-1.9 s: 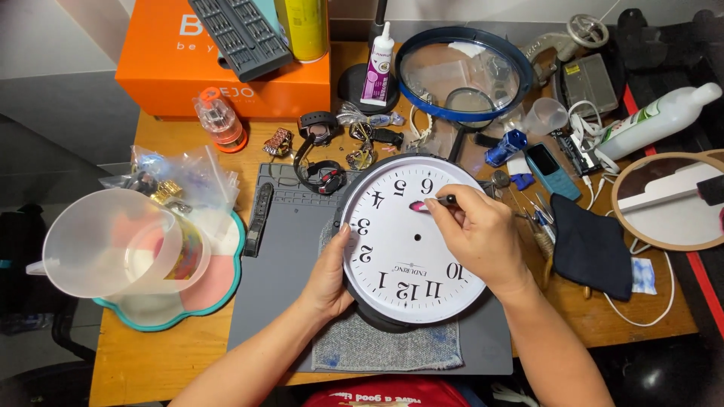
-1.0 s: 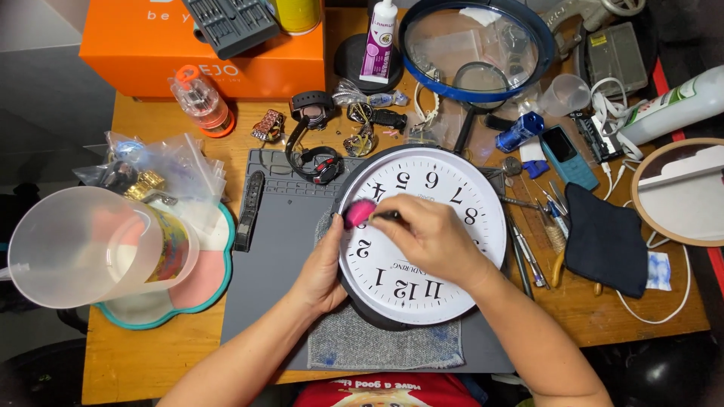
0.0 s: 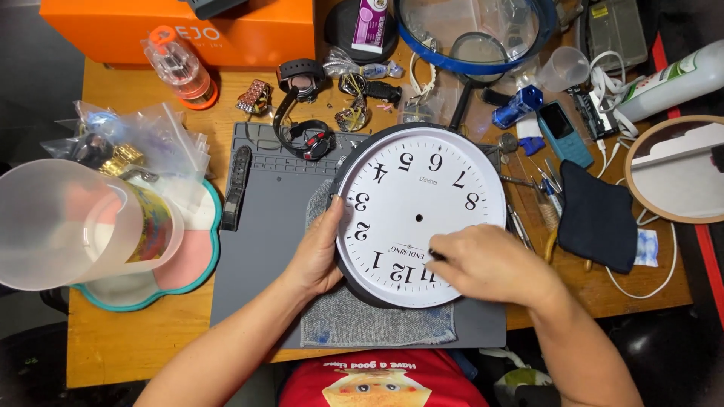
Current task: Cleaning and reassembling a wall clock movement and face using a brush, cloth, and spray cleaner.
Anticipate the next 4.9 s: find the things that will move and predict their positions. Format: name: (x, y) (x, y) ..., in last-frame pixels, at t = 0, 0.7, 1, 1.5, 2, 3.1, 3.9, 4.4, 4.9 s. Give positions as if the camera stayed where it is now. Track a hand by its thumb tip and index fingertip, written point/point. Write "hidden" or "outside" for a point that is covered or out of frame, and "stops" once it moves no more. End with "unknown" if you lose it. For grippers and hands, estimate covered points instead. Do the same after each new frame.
pink-tipped brush: (436, 256) (467, 233) (485, 212) (480, 214) (479, 219) (486, 172) (487, 178) (497, 173) (501, 170)
left hand: (340, 196)/(373, 201) (338, 197)/(375, 197) (340, 196)/(377, 197) (342, 197)/(377, 195) (341, 196)/(374, 194) outside/(416, 385) (423, 319)/(399, 308) (477, 313)/(418, 358) (388, 350)/(387, 313)
right hand: (438, 261)/(437, 264) (468, 203)/(473, 214) (488, 194)/(490, 203) (480, 196)/(484, 207) (485, 224)/(478, 213) (513, 145)/(496, 160) (516, 148)/(498, 164) (524, 149)/(509, 163) (526, 149)/(511, 162)

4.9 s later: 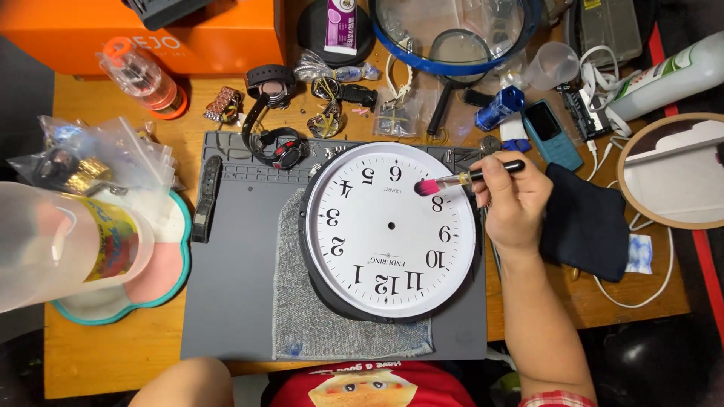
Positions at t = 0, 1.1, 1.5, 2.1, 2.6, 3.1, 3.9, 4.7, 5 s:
white wall clock face with dark rim: (390, 227) (393, 217) (398, 220) (401, 227) (401, 230) (398, 229) (402, 224) stops
pink-tipped brush: (465, 177) (425, 203) (423, 249) (383, 299) (381, 308) (373, 165) (432, 254) (418, 299) (385, 297)
left hand: (298, 386)/(303, 345) (315, 190)/(321, 165) (319, 192)/(326, 164) (321, 191)/(334, 166) stops
right hand: (489, 156)/(475, 169) (427, 215)/(419, 212) (423, 247)/(414, 243) (369, 308)/(385, 311) (370, 317)/(371, 319) (383, 200)/(369, 184) (430, 260)/(420, 255) (421, 303)/(409, 302) (384, 298)/(374, 296)

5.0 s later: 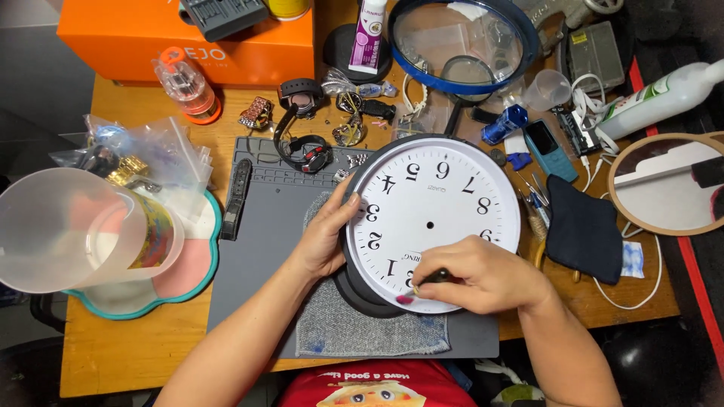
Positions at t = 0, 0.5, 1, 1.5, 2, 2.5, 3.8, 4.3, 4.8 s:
pink-tipped brush: (423, 286) (433, 179) (378, 213) (374, 213) (337, 232) (343, 237) (449, 221) (462, 277) (501, 213)
right hand: (423, 287)/(412, 285) (464, 164)/(443, 168) (401, 197)/(386, 203) (392, 203)/(383, 202) (363, 269)/(348, 249) (366, 277)/(355, 257) (450, 235)/(443, 224) (453, 285)/(453, 286) (480, 240)/(484, 244)

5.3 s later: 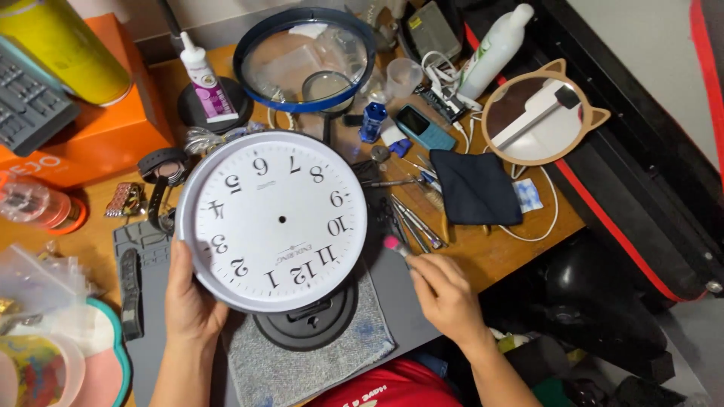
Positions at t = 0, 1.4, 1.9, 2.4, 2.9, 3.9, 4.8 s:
white wall clock face with dark rim: (275, 220) (313, 239) (303, 237) (318, 243) (263, 219) (287, 241) (402, 117)
pink-tipped brush: (404, 252) (351, 298) stops
dark navy cloth: (475, 189) (327, 175) (374, 239) (253, 223) (317, 260) (363, 287) (469, 242)
left hand: (186, 242)/(197, 220) (212, 248)/(267, 232) (198, 246)/(245, 229) (212, 254)/(263, 244) (134, 275)/(201, 225) (162, 259)/(220, 232) unknown
right hand: (416, 272)/(408, 257) (309, 194)/(308, 175) (387, 276)/(383, 272) (247, 266)/(237, 276) (320, 302)/(315, 295) (375, 307)/(386, 304) (488, 142)/(488, 87)

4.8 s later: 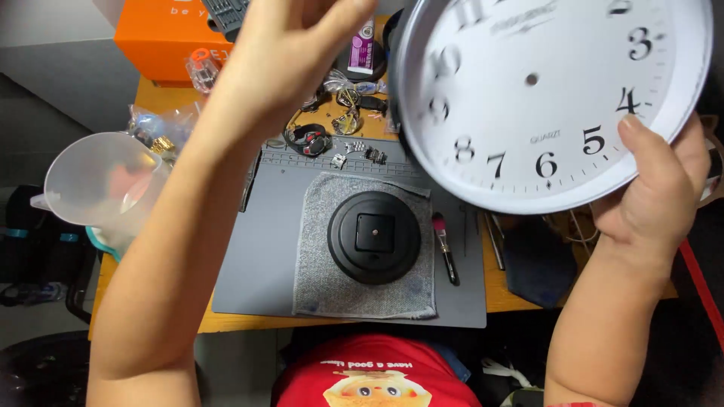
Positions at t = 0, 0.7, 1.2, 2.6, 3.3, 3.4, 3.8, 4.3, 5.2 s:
white wall clock face with dark rim: (543, 85) (331, 272) (262, 272) (370, 232) (370, 225) (370, 225) (338, 215) (265, 261) (258, 260)
right hand: (623, 124)/(643, 77) (406, 335)/(413, 298) (418, 270)/(413, 257) (431, 238)/(433, 219) (428, 235)/(445, 210) (425, 233)/(445, 209) (458, 211)/(450, 205) (400, 212)/(415, 214) (414, 211)/(409, 201)

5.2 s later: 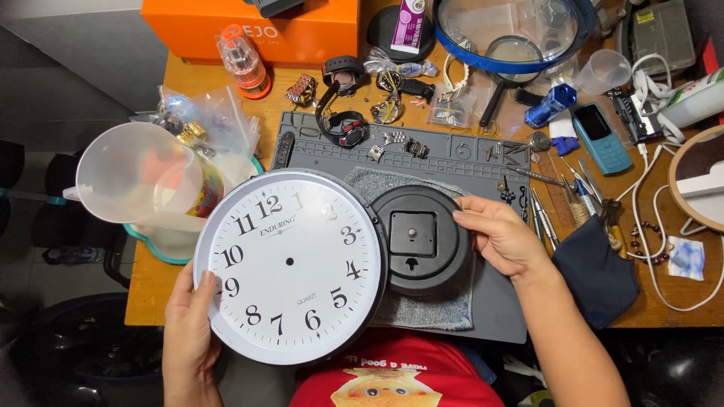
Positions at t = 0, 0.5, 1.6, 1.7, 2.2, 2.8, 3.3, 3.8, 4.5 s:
white wall clock face with dark rim: (290, 266) (289, 266) (260, 298) (251, 307) (251, 308) (412, 202) (504, 161) (499, 171) (499, 171)
round black clock back plate: (416, 239) (431, 231) (403, 247) (397, 242) (408, 235) (408, 235) (408, 235) (403, 234) (329, 249)
square black clock movement: (412, 233) hidden hidden hidden (327, 208) (569, 210) (610, 238) (527, 245) (510, 235)
left hand: (212, 273)/(211, 249) (204, 276)/(206, 252) (166, 302)/(170, 273) (157, 306)/(166, 269) (201, 307)/(244, 294) (339, 207)/(342, 196) (459, 152)/(438, 154) (363, 220)/(342, 215) (290, 219)/(299, 220)
right hand: (457, 217)/(452, 205) (431, 255)/(433, 233) (428, 261)/(401, 220) (422, 252)/(399, 220) (320, 235)/(311, 188) (535, 220)/(586, 179) (577, 242)/(637, 209) (501, 260)/(538, 218) (547, 226)/(485, 229)

